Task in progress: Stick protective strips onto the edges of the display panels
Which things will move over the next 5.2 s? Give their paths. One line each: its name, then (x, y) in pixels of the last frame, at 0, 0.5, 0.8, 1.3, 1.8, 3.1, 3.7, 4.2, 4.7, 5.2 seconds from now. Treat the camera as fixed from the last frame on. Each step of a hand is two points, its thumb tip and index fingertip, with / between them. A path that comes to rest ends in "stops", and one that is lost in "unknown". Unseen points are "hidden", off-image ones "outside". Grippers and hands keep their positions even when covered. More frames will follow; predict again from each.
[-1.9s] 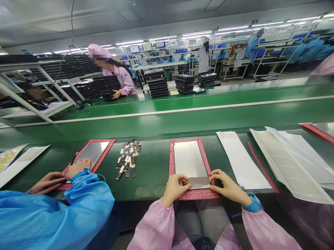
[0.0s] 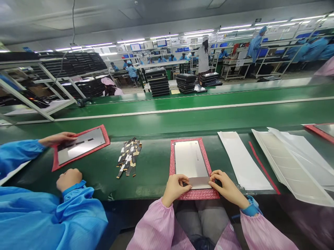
right hand: (211, 182)/(212, 183) (208, 184)/(212, 184) (207, 184)/(212, 184) (206, 184)/(211, 183) (205, 184)/(202, 174) (201, 185)/(199, 177) (201, 184)/(199, 176) (201, 183)/(199, 176) (200, 183)/(198, 176) (196, 184)/(196, 171)

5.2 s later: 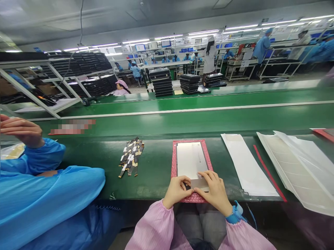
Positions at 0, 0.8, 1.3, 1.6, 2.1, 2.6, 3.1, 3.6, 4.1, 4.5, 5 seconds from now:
left hand: (194, 191)/(192, 185) (193, 186)/(194, 186) (195, 186)/(194, 187) (194, 184)/(193, 185) (192, 185)/(191, 183) (188, 188)/(190, 184) (189, 187)/(189, 183) (189, 188)/(190, 179) (188, 188)/(188, 173) stops
right hand: (199, 188)/(199, 174) (214, 187)/(209, 173) (201, 188)/(201, 178) (195, 188)/(195, 176) (214, 183)/(213, 171) (190, 183)/(189, 171) (211, 180)/(212, 167) (190, 181)/(190, 167) (211, 179)/(211, 166) (190, 178)/(190, 166) (213, 176)/(215, 163)

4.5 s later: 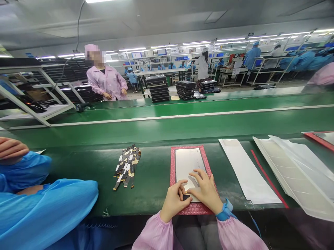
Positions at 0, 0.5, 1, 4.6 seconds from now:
left hand: (190, 199)/(189, 182) (189, 200)/(189, 183) (191, 199)/(190, 183) (204, 140)/(203, 140)
right hand: (192, 189)/(190, 175) (215, 185)/(216, 171) (189, 187)/(193, 170) (202, 136)/(200, 134)

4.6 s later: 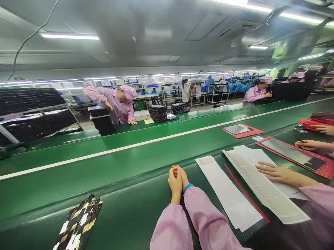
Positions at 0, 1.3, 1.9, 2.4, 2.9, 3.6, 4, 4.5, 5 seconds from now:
left hand: (179, 169)/(179, 169) (106, 221)/(118, 229) (149, 184)/(154, 181) (171, 170)/(175, 180) stops

